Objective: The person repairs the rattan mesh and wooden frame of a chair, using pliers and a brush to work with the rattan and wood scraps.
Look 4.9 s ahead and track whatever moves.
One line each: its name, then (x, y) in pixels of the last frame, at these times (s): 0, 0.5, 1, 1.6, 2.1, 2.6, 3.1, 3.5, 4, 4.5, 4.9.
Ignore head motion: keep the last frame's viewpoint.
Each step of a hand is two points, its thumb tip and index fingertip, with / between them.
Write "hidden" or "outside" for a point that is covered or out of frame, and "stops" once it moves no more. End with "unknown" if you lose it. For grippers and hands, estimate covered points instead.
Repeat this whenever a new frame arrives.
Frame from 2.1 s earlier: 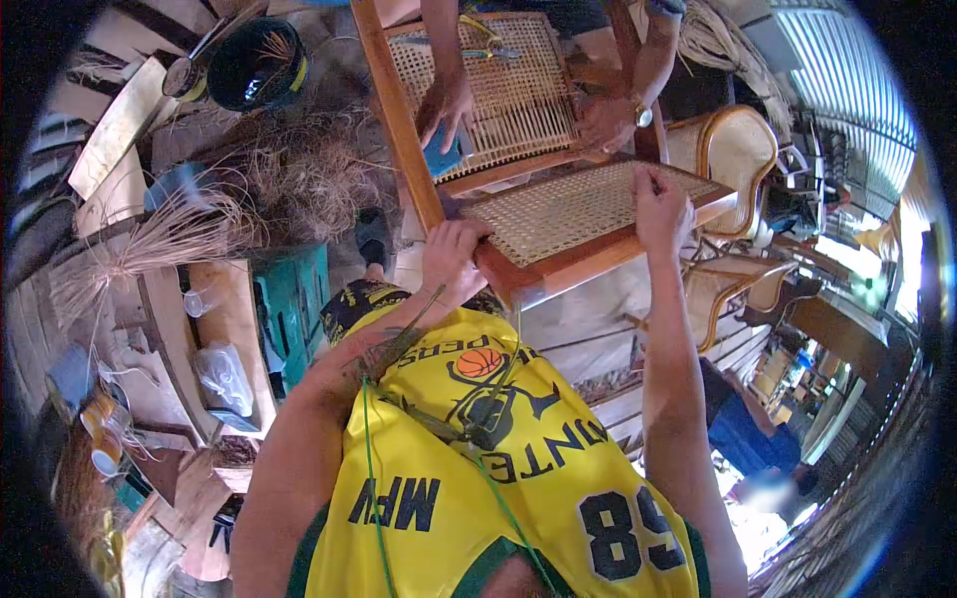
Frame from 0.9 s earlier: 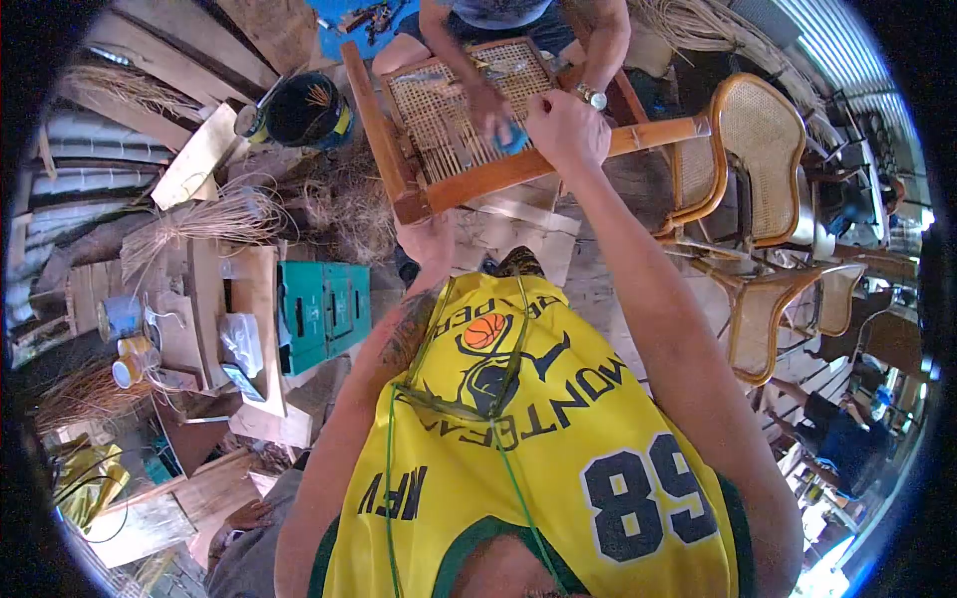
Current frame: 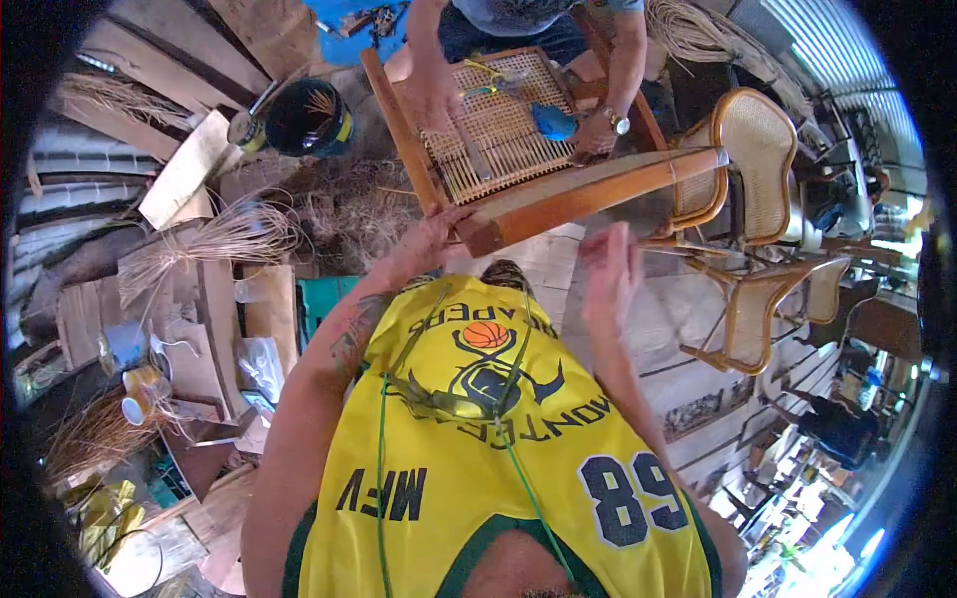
wooden armchair with woven rattan seat and back: (520, 173) (500, 154) (495, 149) (485, 152) (483, 148) (489, 150) (501, 161) (496, 154) stops
left hand: (457, 251)/(470, 218) (458, 243)/(471, 204) (453, 237)/(468, 206) (452, 240)/(487, 215) (496, 201)/(508, 196) (508, 257)/(509, 200) (502, 254)/(507, 204) (508, 247)/(506, 198) (509, 250)/(509, 200) stops
right hand: (624, 227)/(615, 225) (528, 208)/(524, 197) (531, 216)/(525, 204) (531, 223)/(526, 209) (532, 222)/(522, 204) (539, 223)/(525, 208) (544, 221)/(518, 208) (628, 200)/(589, 183) (596, 187)/(572, 182) (592, 193)/(565, 189) (574, 198)/(557, 196)

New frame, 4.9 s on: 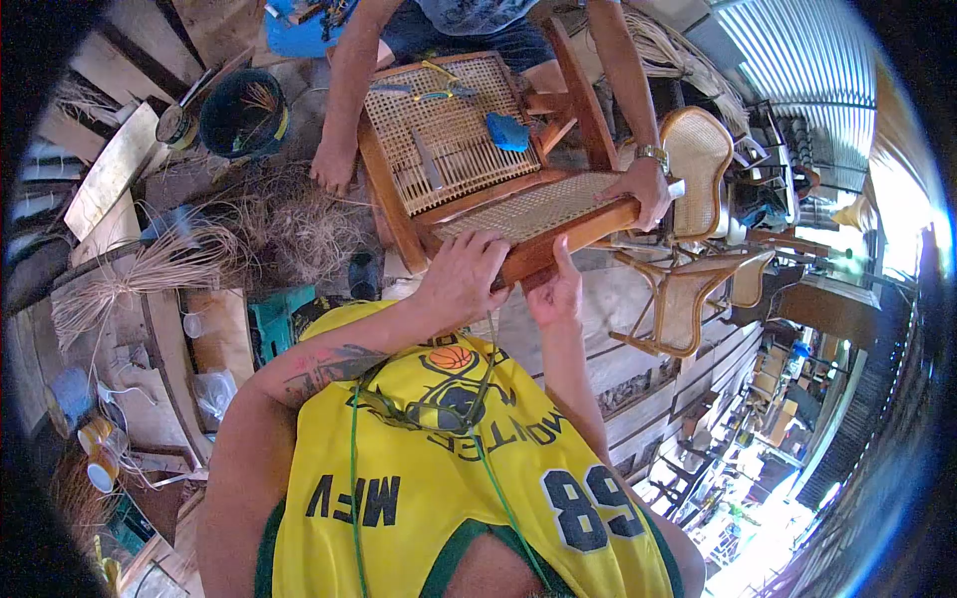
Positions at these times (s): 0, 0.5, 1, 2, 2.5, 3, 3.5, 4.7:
left hand: (504, 289)/(505, 244) (506, 288)/(509, 241) (507, 289)/(510, 241) (506, 287)/(511, 239) (507, 288)/(510, 241) (507, 287)/(509, 240) (508, 287)/(512, 237) (519, 297)/(522, 260)
right hand: (566, 235)/(546, 230) (600, 223)/(588, 212) (600, 224)/(585, 211) (602, 226)/(582, 209) (603, 226)/(581, 211) (603, 227)/(576, 207) (604, 230)/(571, 206) (481, 208)/(496, 196)

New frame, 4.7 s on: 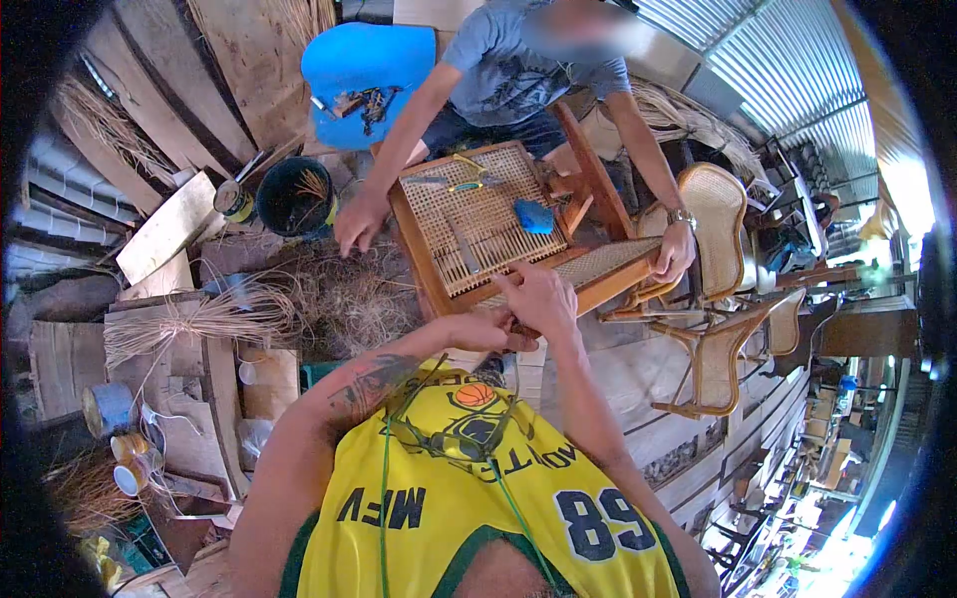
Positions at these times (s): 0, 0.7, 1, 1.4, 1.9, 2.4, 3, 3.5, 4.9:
wooden armchair with woven rattan seat and back: (517, 259) (511, 253) (512, 256) (512, 259) (517, 264) (524, 262) (540, 223) (525, 242) (535, 262)
left hand: (537, 350)/(541, 321) (534, 344)/(538, 333) (533, 343)/(540, 327) (532, 345)/(541, 325) (531, 346)/(541, 327) (529, 340)/(536, 328) (466, 246)/(459, 238) (450, 241)/(444, 240) (543, 354)/(555, 329)
right hand: (502, 277)/(515, 268) (503, 271)/(517, 273) (503, 272)/(515, 275) (505, 274)/(517, 277) (507, 276)/(517, 280) (510, 276)/(519, 275) (517, 265)/(526, 268) (513, 266)/(522, 268) (521, 273)/(527, 277)

